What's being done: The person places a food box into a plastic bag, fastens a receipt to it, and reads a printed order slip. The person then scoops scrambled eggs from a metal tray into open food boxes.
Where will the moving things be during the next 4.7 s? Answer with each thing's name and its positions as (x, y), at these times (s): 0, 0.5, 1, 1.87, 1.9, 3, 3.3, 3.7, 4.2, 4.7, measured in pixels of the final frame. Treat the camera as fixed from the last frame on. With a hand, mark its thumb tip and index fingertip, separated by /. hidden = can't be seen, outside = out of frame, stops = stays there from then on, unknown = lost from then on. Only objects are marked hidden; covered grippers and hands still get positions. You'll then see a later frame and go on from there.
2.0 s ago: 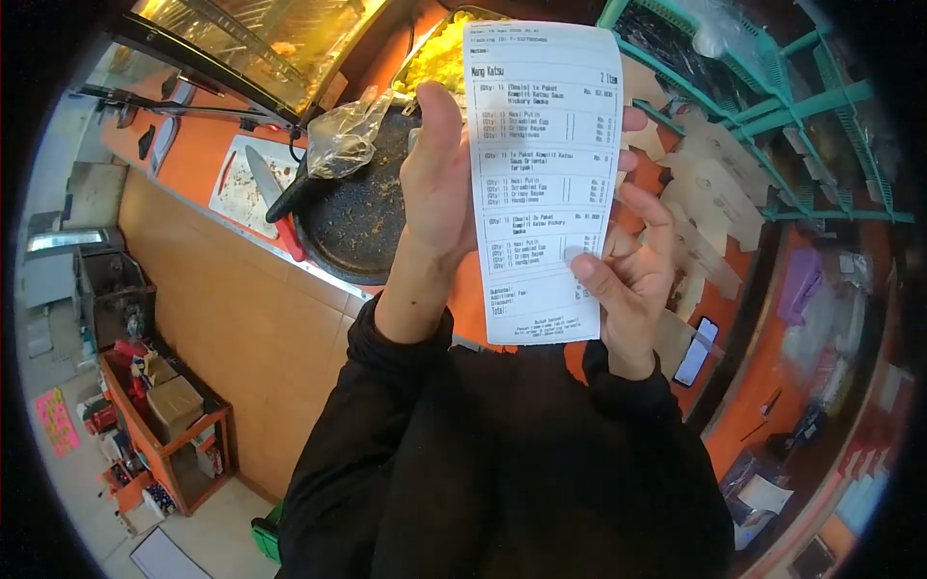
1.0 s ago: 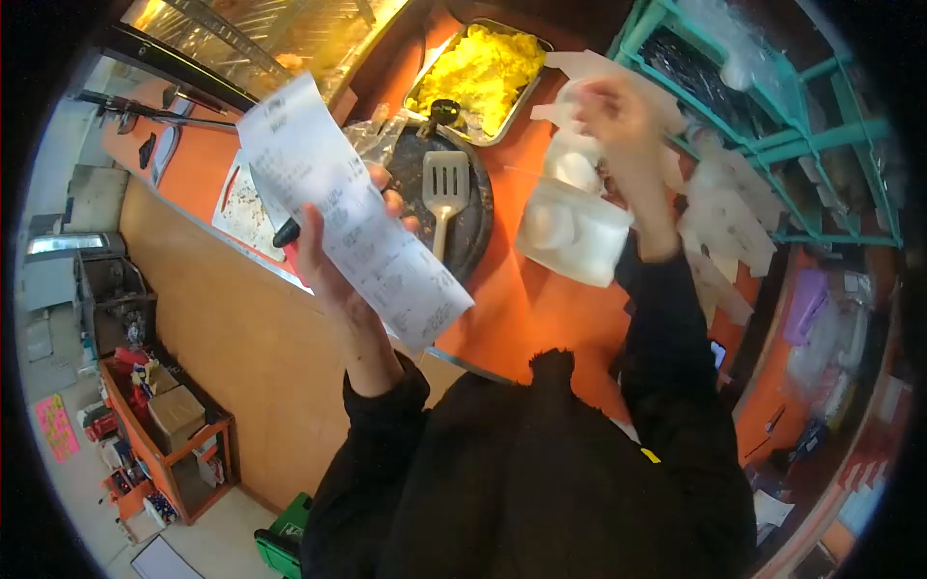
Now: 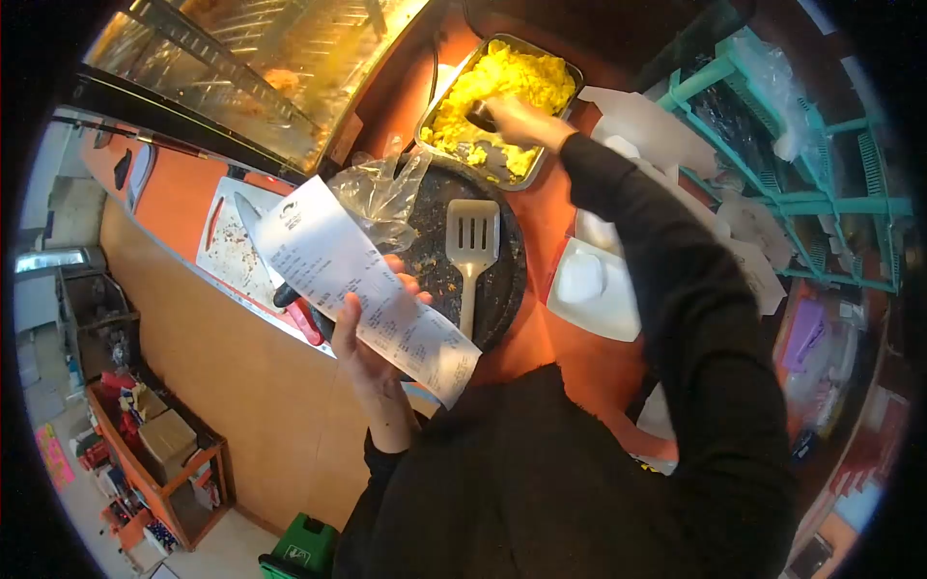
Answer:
printed order receipt: (362, 289) (391, 276) (410, 266) (754, 295) (750, 296) (664, 304) (534, 293) (482, 303) (430, 329) (445, 325)
black serving scoop: (484, 116) (515, 147) (508, 164) (803, 277) (799, 283) (620, 129) (522, 126) (512, 149) (499, 154) (487, 157)
left hand: (342, 301)/(382, 255) (379, 284)/(412, 243) (398, 264)/(427, 232) (752, 318)/(754, 283) (752, 317)/(752, 286) (683, 363)/(684, 316) (590, 346)/(581, 291) (537, 351)/(538, 303) (481, 354)/(479, 305) (503, 357)/(498, 307)
right hand: (505, 132)/(497, 122) (529, 158)/(507, 137) (526, 176)/(511, 169) (798, 293)/(782, 272) (796, 301)/(780, 281) (633, 153)/(618, 118) (523, 144)/(517, 124) (511, 159)/(509, 142) (518, 150)/(519, 151) (493, 153)/(491, 143)

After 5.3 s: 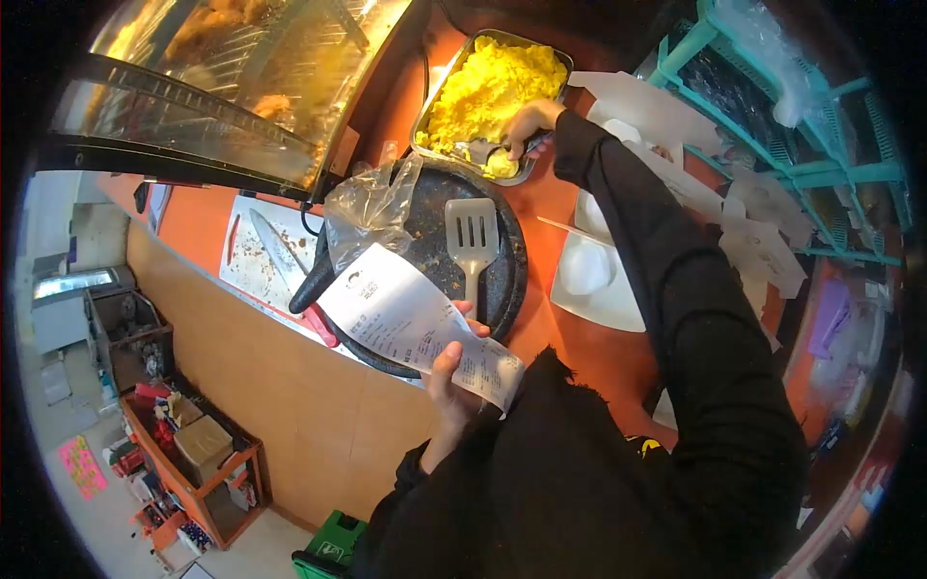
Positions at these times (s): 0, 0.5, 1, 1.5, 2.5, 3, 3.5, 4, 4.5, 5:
printed order receipt: (414, 326) (515, 361) (681, 390) (675, 371) (544, 344) (539, 340) (534, 337) (612, 385) (673, 403) (674, 415)
black serving scoop: (484, 151) (679, 226) (725, 355) (718, 358) (491, 119) (507, 151) (502, 162) (690, 315) (689, 413) (682, 421)
left hand: (454, 347)/(453, 308) (550, 393)/(552, 342) (681, 410)/(681, 396) (700, 349)/(694, 354) (540, 355)/(566, 345) (538, 346)/(562, 332) (534, 348)/(554, 336) (609, 407)/(622, 386) (675, 409)/(675, 402) (672, 423)/(661, 419)
right hand: (515, 159)/(526, 157) (699, 230)/(707, 238) (725, 376)/(725, 360) (724, 382)/(730, 355) (508, 131)/(500, 109) (516, 143)/(514, 140) (521, 165)/(527, 166) (749, 317)/(733, 328) (683, 430)/(690, 420) (678, 439)/(692, 422)

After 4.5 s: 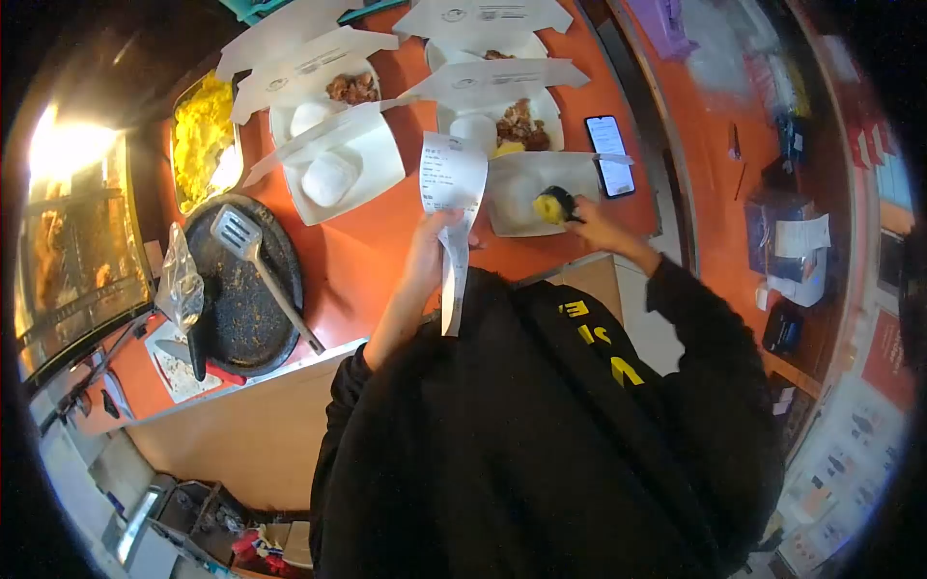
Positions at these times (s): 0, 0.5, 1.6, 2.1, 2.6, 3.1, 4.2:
printed order receipt: (453, 210) (512, 220) (484, 220) (418, 231) (250, 324) (230, 313) (226, 307)
black serving scoop: (555, 206) (551, 219) (554, 206) (534, 209) (180, 178) (196, 194) (210, 176)
left hand: (454, 213)/(466, 207) (510, 228)/(507, 233) (477, 195)/(494, 198) (410, 232)/(448, 207) (253, 348)/(272, 305) (234, 337)/(249, 299) (229, 324)/(242, 291)
right hand: (562, 227)/(567, 211) (564, 238)/(564, 210) (562, 234)/(572, 207) (553, 233)/(554, 204) (193, 173)/(187, 164) (204, 188)/(196, 182) (222, 159)/(206, 164)

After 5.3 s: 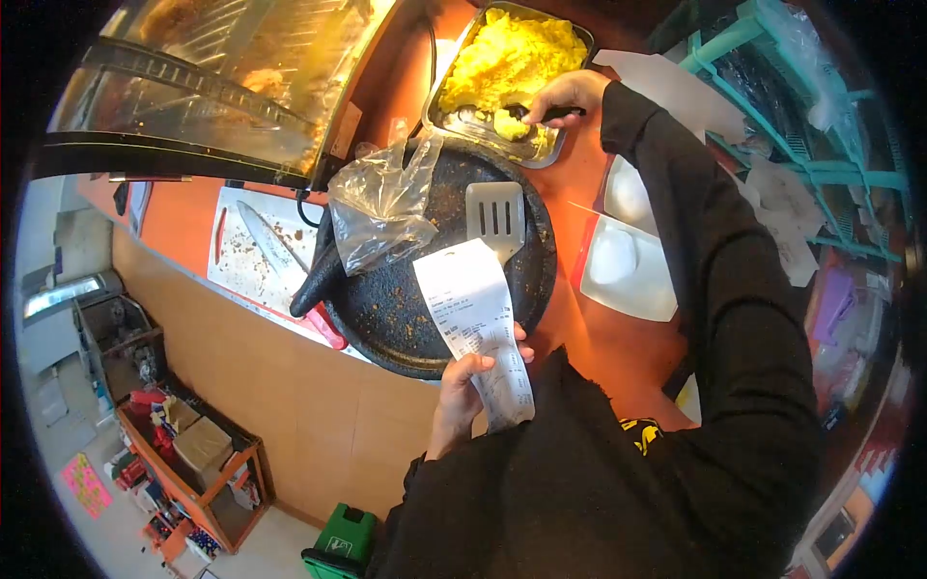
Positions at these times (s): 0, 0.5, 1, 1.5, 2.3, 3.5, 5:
printed order receipt: (478, 330) (482, 328) (486, 328) (563, 307) (749, 335) (770, 268) (541, 379)
black serving scoop: (516, 122) (528, 140) (518, 136) (643, 81) (812, 282) (766, 204) (526, 143)
left hand: (489, 361)/(511, 325) (493, 360)/(514, 322) (495, 356)/(514, 318) (572, 346)/(584, 300) (762, 314)/(760, 304) (782, 240)/(779, 237) (539, 391)/(564, 326)
right hand: (526, 116)/(550, 121) (544, 133)/(547, 131) (527, 143)/(557, 136) (653, 77)/(689, 110) (819, 288)/(813, 304) (769, 228)/(776, 209) (553, 155)/(562, 156)

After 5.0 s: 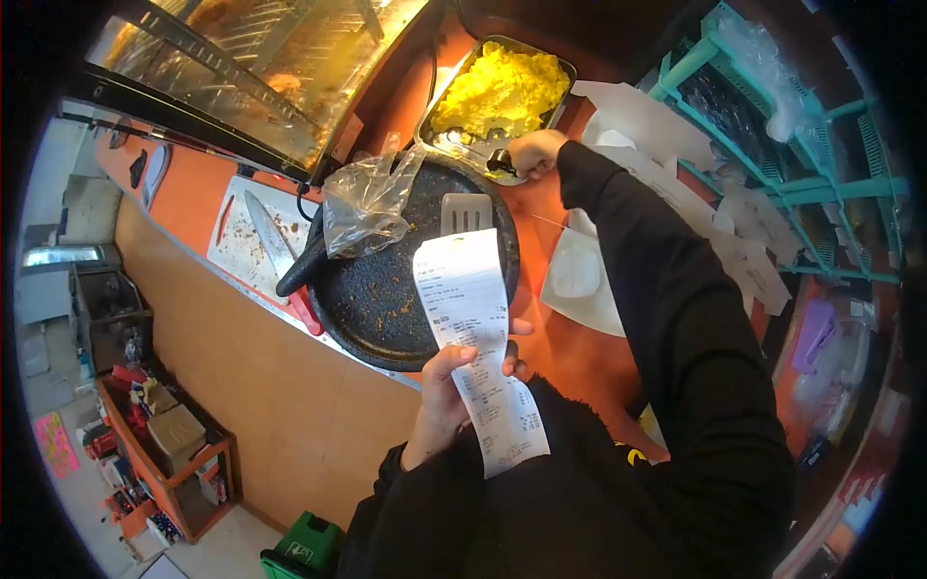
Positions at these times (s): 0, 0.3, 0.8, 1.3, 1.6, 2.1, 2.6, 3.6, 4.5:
printed order receipt: (475, 347) (457, 344) (456, 338) (462, 339) (457, 343) (578, 356) (764, 259) (743, 293) (813, 391)
black serving scoop: (501, 162) (487, 140) (483, 154) (500, 161) (477, 145) (672, 132) (790, 250) (727, 211) (494, 151)
left hand: (469, 354)/(502, 306) (439, 342)/(487, 310) (444, 336)/(488, 307) (445, 331)/(488, 303) (440, 332)/(477, 298) (580, 346)/(587, 292) (780, 233)/(777, 238) (758, 264)/(755, 256) (829, 388)/(832, 313)
right hand: (525, 174)/(533, 175) (503, 146)/(504, 152) (509, 155)/(497, 141) (510, 168)/(529, 169) (485, 139)/(492, 159) (740, 163)/(727, 183) (813, 269)/(812, 296) (754, 250)/(762, 235) (785, 244)/(783, 258)

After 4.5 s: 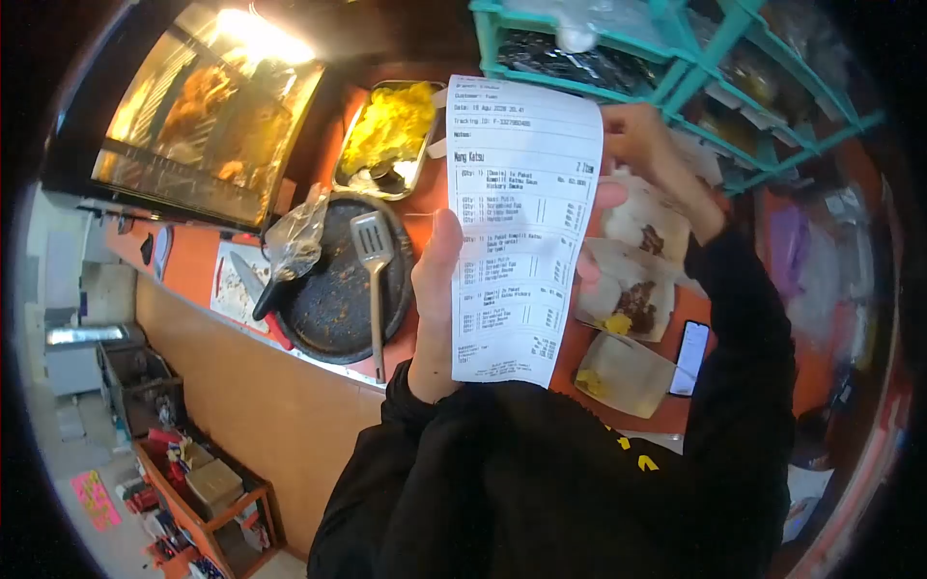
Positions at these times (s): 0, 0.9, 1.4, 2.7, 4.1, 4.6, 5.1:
printed order receipt: (521, 232) (733, 188) (740, 202) (690, 165) (643, 170) (655, 175) (690, 184)
dark sauce packet: hidden hidden hidden hidden (714, 265) (714, 265) (723, 243)
left hand: (411, 200)/(550, 144) (751, 209)/(729, 168) (752, 212)/(742, 170) (701, 186)/(693, 143) (618, 127)/(632, 124) (624, 132)/(651, 138) (663, 139)/(684, 148)

